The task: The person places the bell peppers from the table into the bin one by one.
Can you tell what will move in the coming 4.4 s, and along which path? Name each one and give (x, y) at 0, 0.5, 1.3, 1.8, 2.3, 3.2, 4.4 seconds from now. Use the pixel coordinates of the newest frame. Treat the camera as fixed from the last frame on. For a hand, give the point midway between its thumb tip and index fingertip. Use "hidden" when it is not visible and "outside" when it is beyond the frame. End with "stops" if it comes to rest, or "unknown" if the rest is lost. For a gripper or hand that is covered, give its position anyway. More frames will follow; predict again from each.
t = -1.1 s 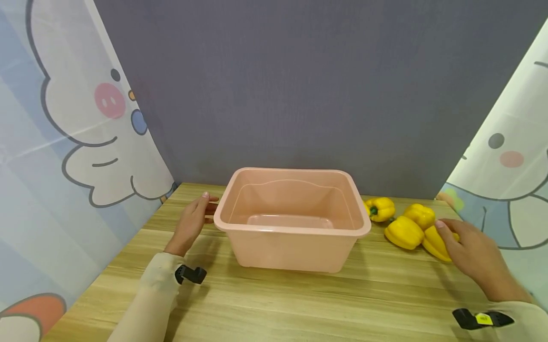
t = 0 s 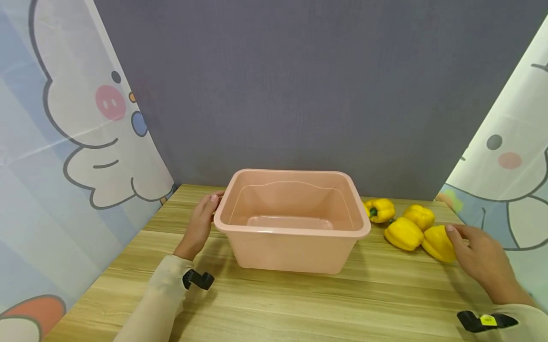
left hand: (215, 195) (218, 197) (222, 196) (223, 199) (224, 200) (223, 201) (223, 204)
right hand: (461, 231) (461, 233) (461, 233) (459, 237) (454, 239) (451, 243) (471, 244)

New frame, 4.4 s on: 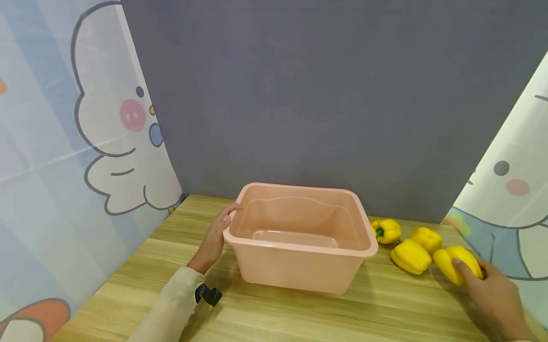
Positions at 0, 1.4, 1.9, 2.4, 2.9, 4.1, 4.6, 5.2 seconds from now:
yellow bell pepper: (456, 264) (450, 259) (449, 258) (448, 258) (447, 257) (432, 246) (421, 240) (409, 230)
right hand: (480, 267) (472, 262) (472, 262) (470, 261) (468, 260) (452, 251) (437, 245) (424, 236)

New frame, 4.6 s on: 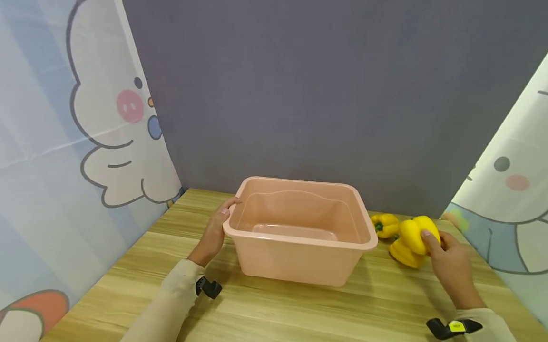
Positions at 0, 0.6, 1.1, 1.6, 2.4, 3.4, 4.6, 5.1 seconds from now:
yellow bell pepper: (420, 235) (408, 225) (401, 220) (401, 213) (396, 208) (385, 208) (363, 185) (357, 185)
right hand: (436, 239) (423, 230) (416, 223) (413, 215) (411, 207) (399, 208) (373, 181) (365, 181)

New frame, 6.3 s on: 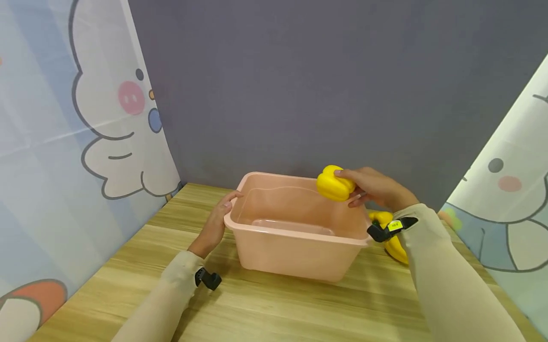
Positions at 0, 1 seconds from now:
yellow bell pepper: (336, 183) (318, 195)
right hand: (339, 181) (316, 193)

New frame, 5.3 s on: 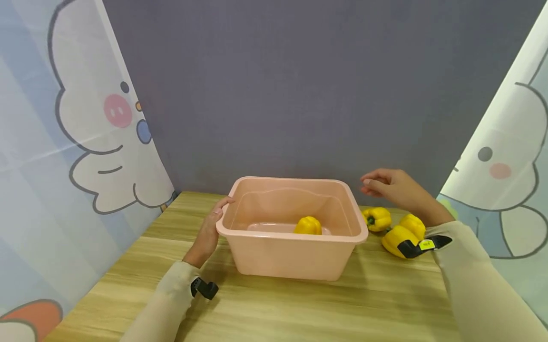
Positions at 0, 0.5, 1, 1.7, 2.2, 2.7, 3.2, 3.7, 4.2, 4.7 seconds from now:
right hand: (366, 184) (386, 201) (401, 211) (420, 217) (427, 224) (430, 230) (427, 232) (416, 236) (409, 238) (403, 240)

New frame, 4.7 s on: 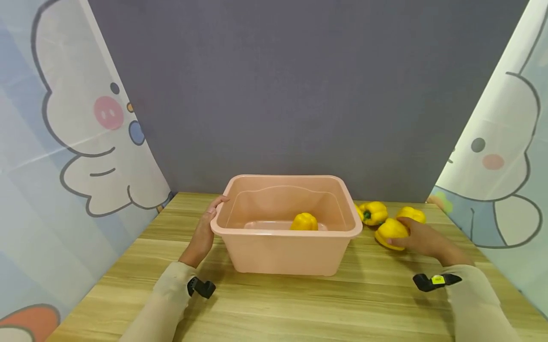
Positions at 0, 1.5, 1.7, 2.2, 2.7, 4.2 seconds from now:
yellow bell pepper: (392, 234) (385, 235) (384, 235) (385, 235) (385, 235) (382, 227)
right hand: (399, 234) (391, 238) (391, 238) (390, 238) (390, 237) (385, 228)

